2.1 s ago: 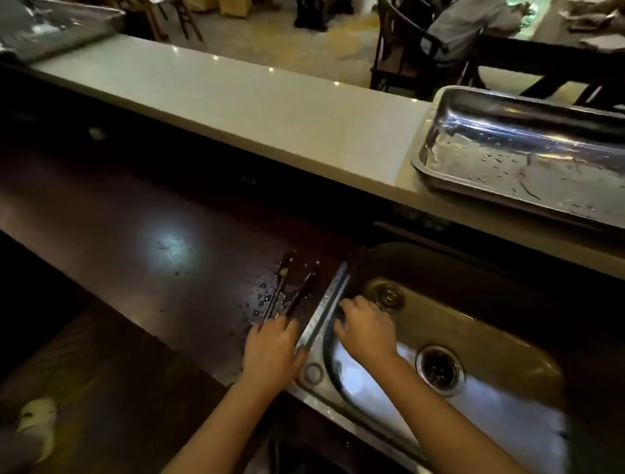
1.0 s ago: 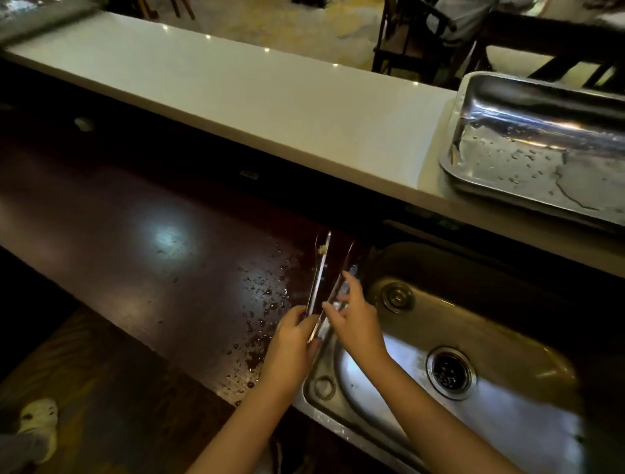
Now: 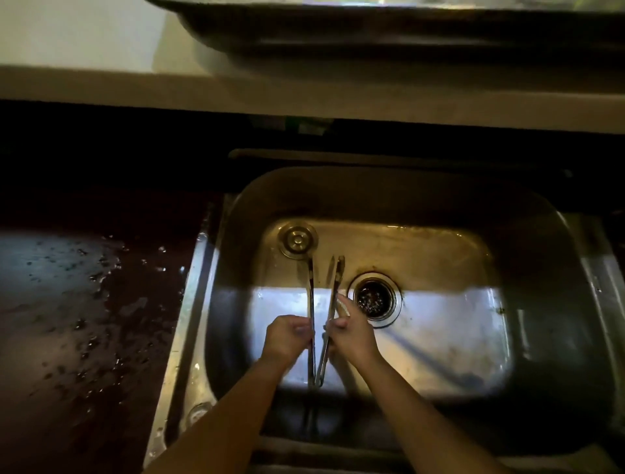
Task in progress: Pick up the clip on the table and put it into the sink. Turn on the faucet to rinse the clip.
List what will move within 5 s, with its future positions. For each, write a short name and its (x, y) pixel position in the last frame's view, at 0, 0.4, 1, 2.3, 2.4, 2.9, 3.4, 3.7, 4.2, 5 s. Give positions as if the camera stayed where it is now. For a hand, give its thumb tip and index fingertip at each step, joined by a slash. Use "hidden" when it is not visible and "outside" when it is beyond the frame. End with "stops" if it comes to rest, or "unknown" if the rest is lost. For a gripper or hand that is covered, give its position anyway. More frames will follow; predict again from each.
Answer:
metal tongs (clip): (321, 318) (322, 317) (321, 313) (321, 313) (321, 313) (321, 313) (321, 313) (321, 317) (325, 317) (408, 323)
left hand: (313, 329)/(316, 328) (312, 331)/(311, 323) (342, 344)/(338, 324) (424, 434)/(427, 382) (426, 437)/(426, 383) (411, 422)/(406, 380) (319, 330)/(320, 305) (310, 327)/(310, 305) (321, 338)/(325, 315) (399, 362)/(401, 355)
right hand: (333, 328)/(333, 298) (331, 328)/(334, 295) (371, 335)/(372, 319) (582, 441)/outside (585, 432)/outside (502, 397)/(509, 367) (341, 325)/(340, 304) (331, 326)/(328, 305) (335, 319)/(329, 319) (425, 340)/(444, 318)

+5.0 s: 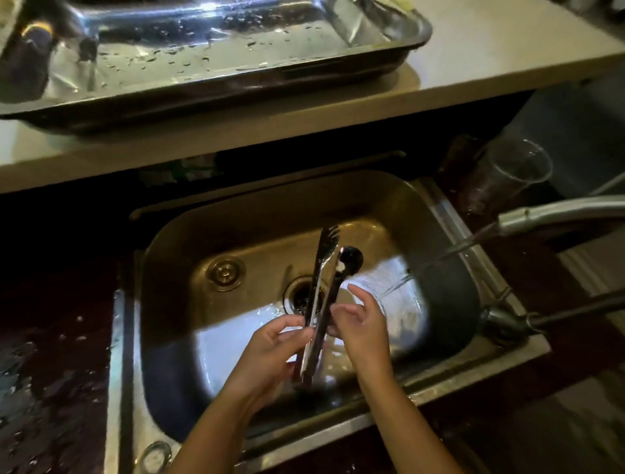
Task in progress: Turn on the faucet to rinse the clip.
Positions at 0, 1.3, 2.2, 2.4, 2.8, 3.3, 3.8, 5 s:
metal tongs (clip): (321, 301) (376, 289) (392, 275) (396, 288) (380, 294) (384, 311) (369, 301) (389, 287)
left hand: (311, 329)/(314, 324) (359, 324)/(362, 318) (378, 298)/(384, 298) (385, 309)/(401, 308) (377, 333)/(377, 333) (365, 331)/(365, 343) (348, 335)/(347, 339) (374, 311)/(378, 320)
right hand: (331, 306)/(342, 284) (409, 306)/(393, 272) (404, 297)/(417, 272) (407, 284)/(402, 278) (378, 292)/(383, 283) (415, 331)/(405, 302) (413, 318)/(391, 291) (393, 361)/(368, 330)

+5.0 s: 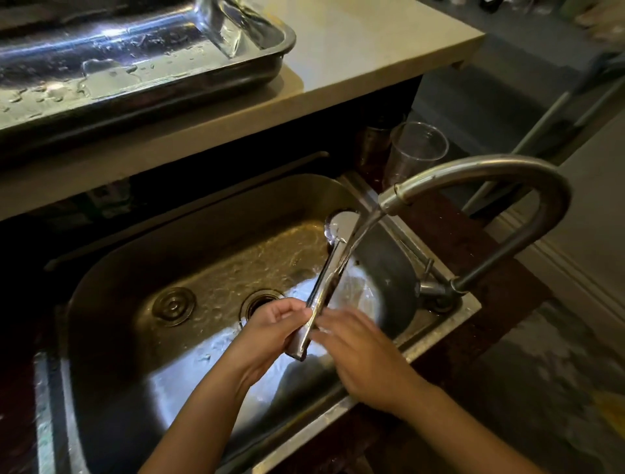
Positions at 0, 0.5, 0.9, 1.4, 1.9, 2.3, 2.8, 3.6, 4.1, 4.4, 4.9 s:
metal tongs (clip): (326, 283) (328, 272) (320, 281) (320, 317) (313, 322) (309, 311) (327, 305) (325, 310) (328, 310) (327, 290) (326, 297)
left hand: (312, 310)/(315, 318) (321, 290)/(339, 285) (318, 313)/(322, 311) (313, 347)/(322, 356) (303, 353)/(313, 359) (301, 343)/(310, 346) (315, 339)/(312, 324) (315, 336)/(326, 330) (320, 337)/(327, 330) (339, 263)/(344, 267) (319, 311)/(329, 316)
right hand: (340, 354)/(311, 330) (340, 263)/(310, 269) (309, 290)/(309, 287) (321, 273)/(348, 250) (316, 270)/(345, 257) (363, 238)/(353, 251) (341, 274)/(349, 264) (338, 252)/(339, 247) (346, 244)/(347, 246) (347, 237)/(349, 234) (357, 240)/(358, 240)

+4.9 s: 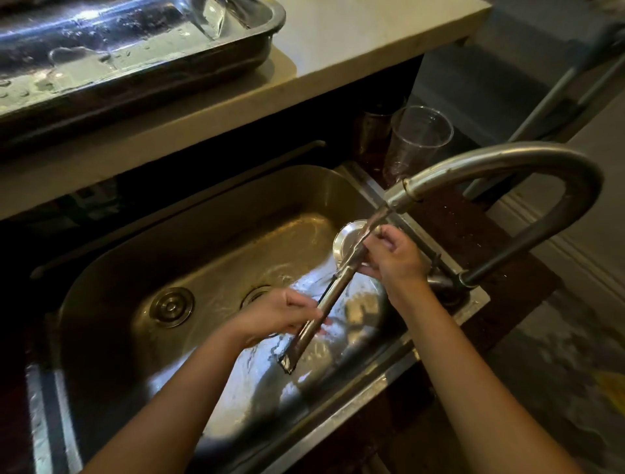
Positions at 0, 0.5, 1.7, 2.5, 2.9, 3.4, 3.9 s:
metal tongs (clip): (329, 296) (347, 270) (320, 302) (338, 279) (346, 260) (338, 288) (342, 264)
left hand: (322, 310)/(332, 315) (300, 328)/(313, 326) (333, 271)/(342, 276) (338, 284)/(349, 282) (328, 298)/(341, 295) (327, 320)/(339, 322) (338, 288)/(348, 294)
right hand: (359, 235)/(360, 235) (379, 203)/(377, 201) (345, 237)/(348, 244) (361, 219)/(359, 223) (373, 201)/(372, 206) (414, 262)/(432, 225) (407, 285)/(424, 251)

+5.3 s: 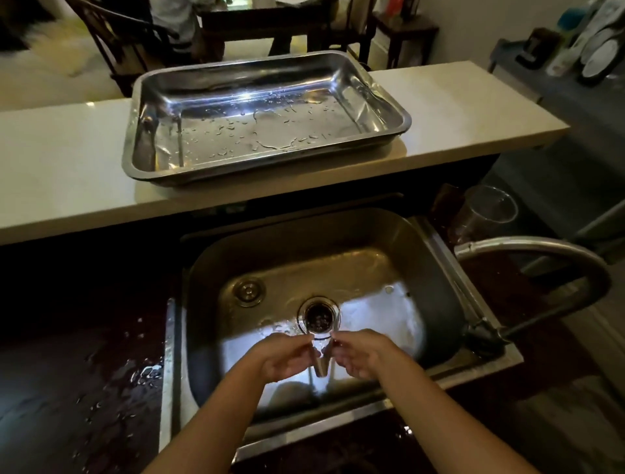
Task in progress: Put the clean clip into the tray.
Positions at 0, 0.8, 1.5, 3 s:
metal tongs (clip): (320, 356) (301, 275) outside (269, 113)
left hand: (315, 337)/(319, 347) (294, 303)/(297, 278) outside (257, 92)/(248, 85)
right hand: (328, 334)/(332, 343) (317, 291)/(312, 270) outside (281, 90)/(286, 97)

